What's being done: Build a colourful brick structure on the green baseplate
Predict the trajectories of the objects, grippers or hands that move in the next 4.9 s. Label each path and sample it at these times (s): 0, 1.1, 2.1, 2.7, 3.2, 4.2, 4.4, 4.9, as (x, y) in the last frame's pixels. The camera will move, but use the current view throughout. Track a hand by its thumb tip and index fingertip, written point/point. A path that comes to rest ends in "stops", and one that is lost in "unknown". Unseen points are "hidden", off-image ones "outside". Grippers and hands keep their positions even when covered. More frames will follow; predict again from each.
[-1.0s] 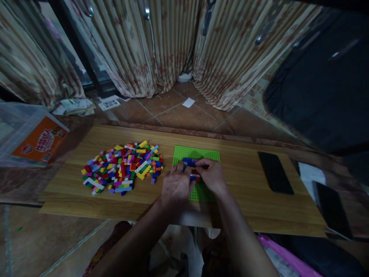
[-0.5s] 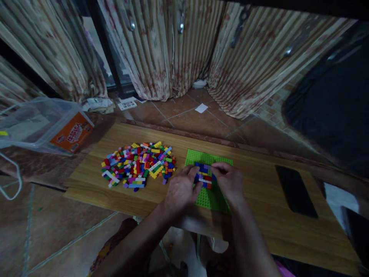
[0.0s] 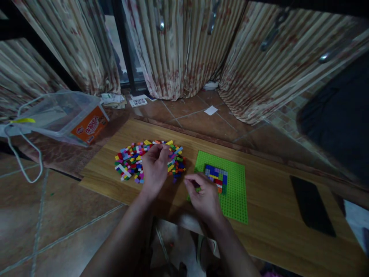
small purple brick: (175, 180) (176, 178) (218, 177) (216, 179) (212, 178) stops
left hand: (170, 146)/(171, 151) (172, 149)/(173, 151) (194, 165)/(195, 167) (193, 166)/(196, 169) (195, 167)/(198, 171) (195, 171)/(199, 174) (195, 171)/(199, 174) (198, 173)/(200, 176)
right hand: (188, 181)/(183, 180) (179, 182)/(173, 180) (219, 178)/(215, 175) (215, 180)/(214, 180) (215, 180)/(211, 179) stops

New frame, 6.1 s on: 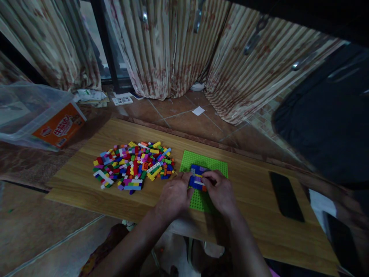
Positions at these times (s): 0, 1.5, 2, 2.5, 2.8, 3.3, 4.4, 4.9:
left hand: (191, 189)/(192, 175) (193, 190)/(193, 177) (192, 193)/(193, 179) (191, 191)/(196, 182) (187, 185)/(190, 177) (176, 174)/(180, 168) (125, 146)/(133, 144) (134, 142)/(136, 137)
right hand: (204, 178)/(201, 178) (203, 179)/(201, 180) (206, 179)/(201, 177) (198, 182)/(192, 178) (194, 180)/(189, 179) (191, 179)/(188, 177) (189, 172)/(186, 174) (191, 169)/(187, 171)

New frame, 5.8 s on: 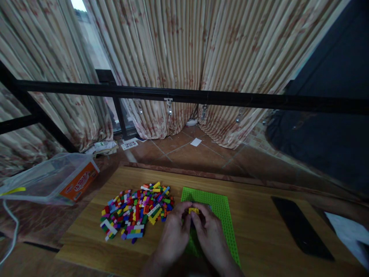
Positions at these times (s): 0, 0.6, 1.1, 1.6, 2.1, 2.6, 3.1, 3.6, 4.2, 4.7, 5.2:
short yellow brick: (191, 210) hidden hidden hidden hidden hidden hidden hidden (194, 223) stops
yellow brick: (196, 211) (211, 204) (201, 202) (201, 204) (201, 209) (202, 210) (202, 210) (201, 210) (200, 209) (204, 207) (208, 206)
left hand: (190, 216)/(194, 205) (186, 211)/(188, 201) (191, 220)/(192, 204) (196, 225)/(193, 207) (195, 222)/(194, 208) (195, 220)/(193, 207) (195, 220)/(196, 211) (195, 222)/(190, 223) (189, 214)/(187, 223) (188, 210)/(188, 212) (192, 214)/(192, 214)
right hand: (194, 213)/(189, 209) (213, 206)/(210, 205) (204, 203)/(203, 201) (204, 205)/(202, 203) (202, 213)/(199, 209) (203, 213)/(199, 210) (202, 212)/(200, 210) (197, 212)/(200, 210) (198, 214)/(199, 210) (205, 210)/(203, 207) (209, 208)/(208, 205)

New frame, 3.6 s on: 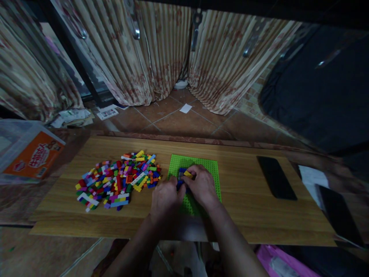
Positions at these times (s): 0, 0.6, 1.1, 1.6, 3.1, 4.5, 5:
yellow brick: (187, 174) (187, 174) (191, 172) (195, 170) (193, 170) stops
left hand: (182, 185)/(177, 187) (175, 179)/(173, 187) (174, 176)/(175, 177) (178, 179)/(179, 179) (177, 172)/(180, 166) stops
right hand: (184, 176)/(186, 174) (184, 178)/(186, 175) (192, 173)/(190, 171) (196, 171)/(194, 169) (193, 172)/(190, 169) stops

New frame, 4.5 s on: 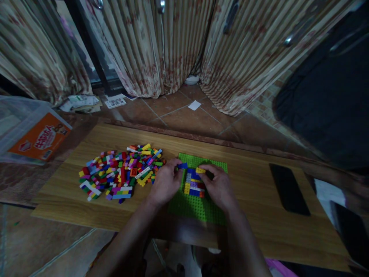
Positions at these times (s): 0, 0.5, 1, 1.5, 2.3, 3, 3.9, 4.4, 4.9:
blue brick: (183, 166) (184, 167) (186, 167) (189, 169) stops
left hand: (182, 170)/(184, 165) (182, 170)/(185, 165) (184, 170)/(187, 166) (186, 171)/(189, 167) (190, 178)/(187, 164) (190, 177)/(192, 169) (189, 177)/(193, 169) (188, 177)/(194, 170) (187, 181)/(189, 163)

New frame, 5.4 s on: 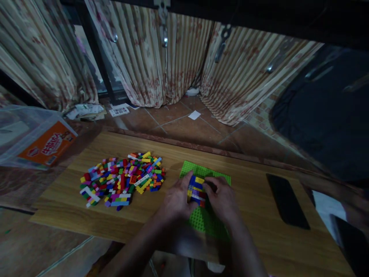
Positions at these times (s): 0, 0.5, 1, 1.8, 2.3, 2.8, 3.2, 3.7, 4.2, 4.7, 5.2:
green baseplate with brick structure: (202, 197) (203, 198) (196, 198) (191, 198) (192, 194) (195, 197) (198, 200) (199, 195) stops
small purple brick: (195, 193) (195, 191) (191, 187) hidden hidden hidden hidden (190, 187) stops
short yellow brick: (189, 193) (189, 189) (184, 184) hidden hidden hidden hidden (184, 183) stops
long white brick: (142, 180) (142, 180) (142, 180) (142, 180) (142, 180) (142, 180) (142, 180) (142, 180) (141, 182) (143, 183) (160, 182)
left hand: (194, 202)/(192, 172) (189, 198)/(192, 171) (180, 187)/(186, 168) (184, 193)/(194, 176) (185, 193)/(196, 176) (186, 196)/(192, 181) (173, 183)/(166, 203) (83, 163)/(77, 183) (69, 166)/(59, 186) (83, 166)/(74, 179) (163, 186)/(164, 180)
right hand: (205, 183)/(202, 180) (207, 180)/(206, 183) (205, 181)/(206, 191) (201, 180)/(204, 190) (202, 180)/(204, 191) (205, 179)/(206, 189) (195, 179)/(192, 184) (145, 193)/(139, 190) (132, 190)/(142, 172) (137, 190)/(143, 170) (160, 201)/(162, 171)

